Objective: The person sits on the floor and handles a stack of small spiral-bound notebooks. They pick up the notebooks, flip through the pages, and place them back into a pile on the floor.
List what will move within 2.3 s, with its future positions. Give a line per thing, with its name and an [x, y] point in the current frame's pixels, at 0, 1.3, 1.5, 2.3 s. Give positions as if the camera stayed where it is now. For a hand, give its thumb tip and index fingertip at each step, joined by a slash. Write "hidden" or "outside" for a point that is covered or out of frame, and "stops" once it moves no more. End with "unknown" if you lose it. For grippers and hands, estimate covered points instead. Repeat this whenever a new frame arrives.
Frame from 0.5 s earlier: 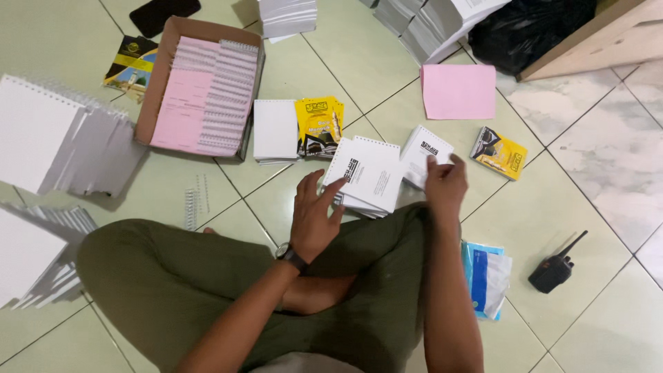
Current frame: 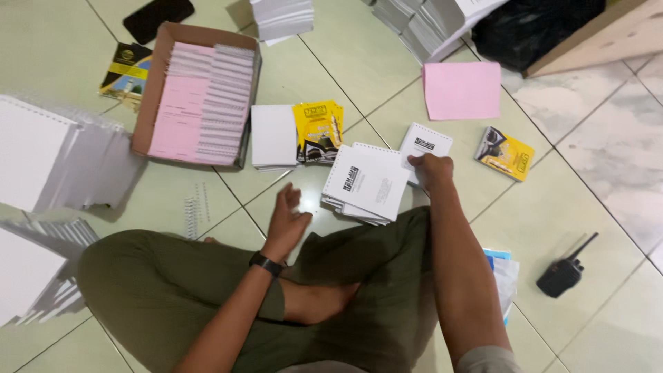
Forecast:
stack of white notebooks: [366, 182] [386, 163] [389, 158] [399, 131]
small white notebook with black logo: [425, 152] [467, 145] [470, 147] [496, 158]
left hand: [310, 216]/[290, 186] [324, 176]/[359, 189] [331, 172]/[368, 178] [349, 145]/[375, 152]
right hand: [409, 158]/[426, 162] [446, 143]/[473, 156] [450, 141]/[475, 157] [477, 148]/[503, 166]

